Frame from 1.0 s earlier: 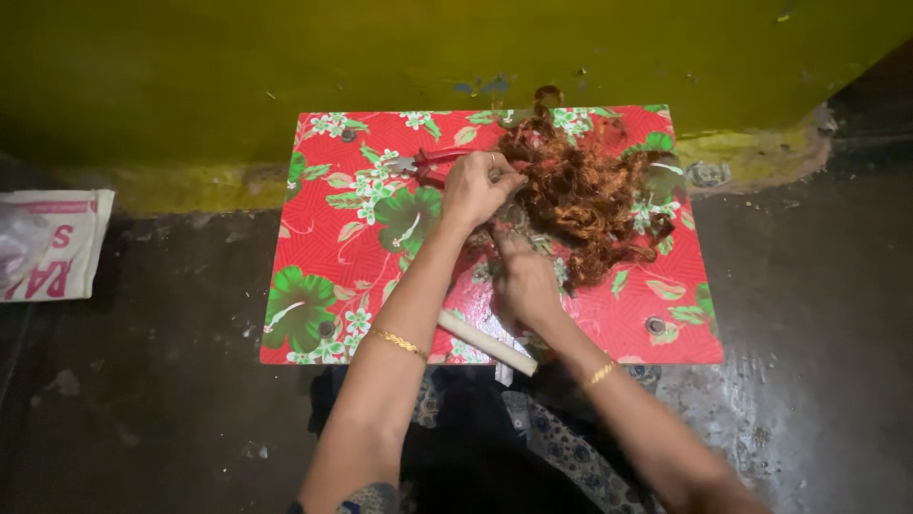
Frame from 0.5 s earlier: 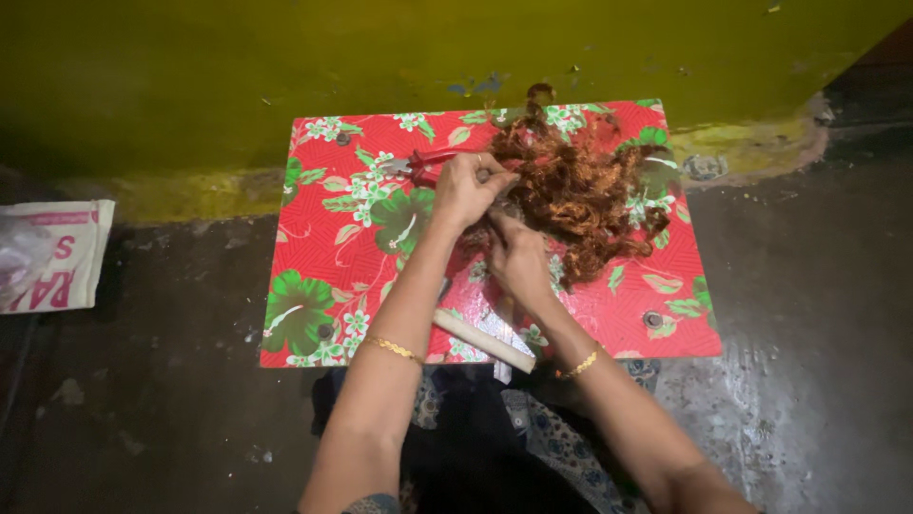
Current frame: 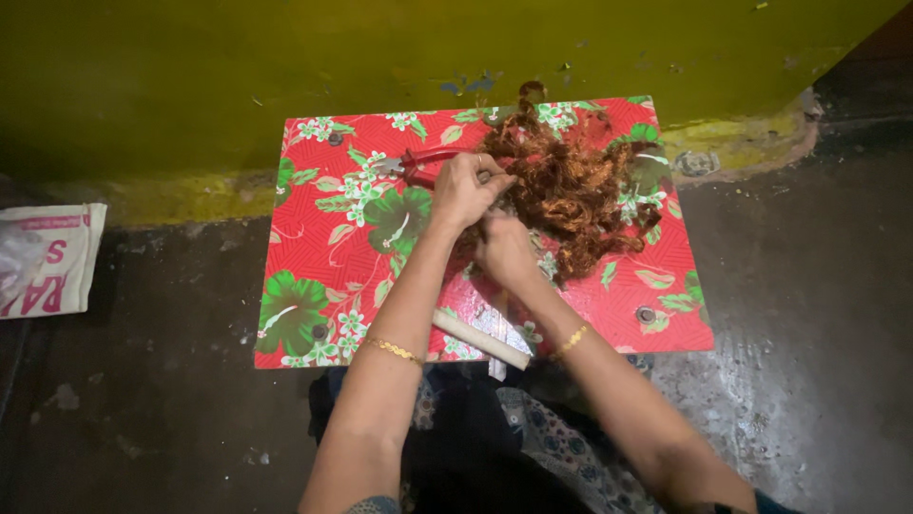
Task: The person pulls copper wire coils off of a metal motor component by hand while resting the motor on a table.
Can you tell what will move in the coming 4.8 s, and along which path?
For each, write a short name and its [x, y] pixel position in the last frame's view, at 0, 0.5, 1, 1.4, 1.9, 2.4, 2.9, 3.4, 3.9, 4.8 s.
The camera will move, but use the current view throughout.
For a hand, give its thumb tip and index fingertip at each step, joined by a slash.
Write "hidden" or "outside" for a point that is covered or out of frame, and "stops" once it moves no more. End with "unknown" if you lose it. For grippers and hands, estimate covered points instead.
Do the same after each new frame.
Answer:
left hand: [512, 178]/[499, 173] [512, 176]/[500, 172] [514, 175]/[505, 172] [515, 176]/[505, 177] [509, 184]/[496, 174] [488, 182]/[483, 166] [499, 180]/[489, 173] [502, 183]/[494, 173] stops
right hand: [482, 238]/[478, 222] [480, 250]/[474, 229] [488, 255]/[490, 239] [491, 243]/[488, 224] [512, 251]/[497, 225] [518, 260]/[494, 219] [488, 241]/[482, 218] [484, 241]/[486, 227] [478, 227]/[481, 230] [487, 253]/[486, 238]

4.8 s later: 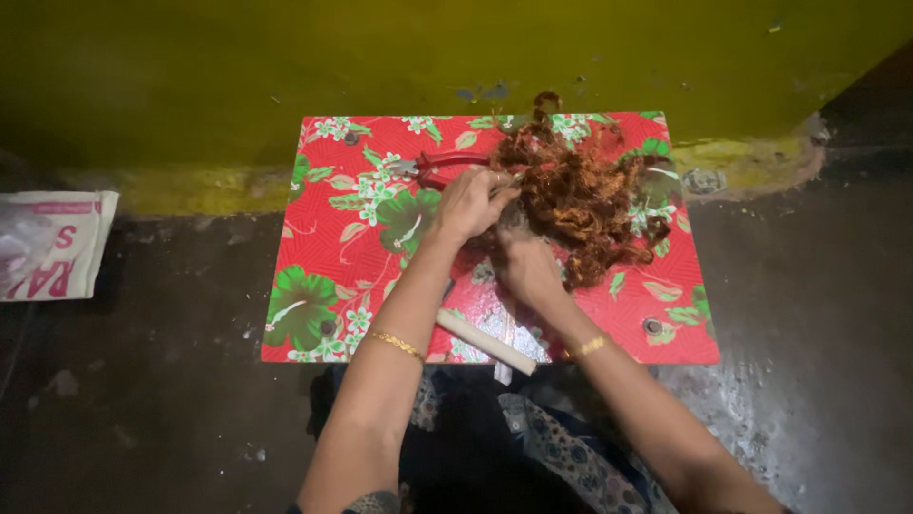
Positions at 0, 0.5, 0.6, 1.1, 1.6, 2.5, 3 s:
right hand: [500, 256]/[499, 241] [514, 264]/[502, 227] [506, 253]/[501, 226] [505, 238]/[494, 214] [507, 228]/[503, 212] [493, 243]/[490, 235] [506, 229]/[503, 213]

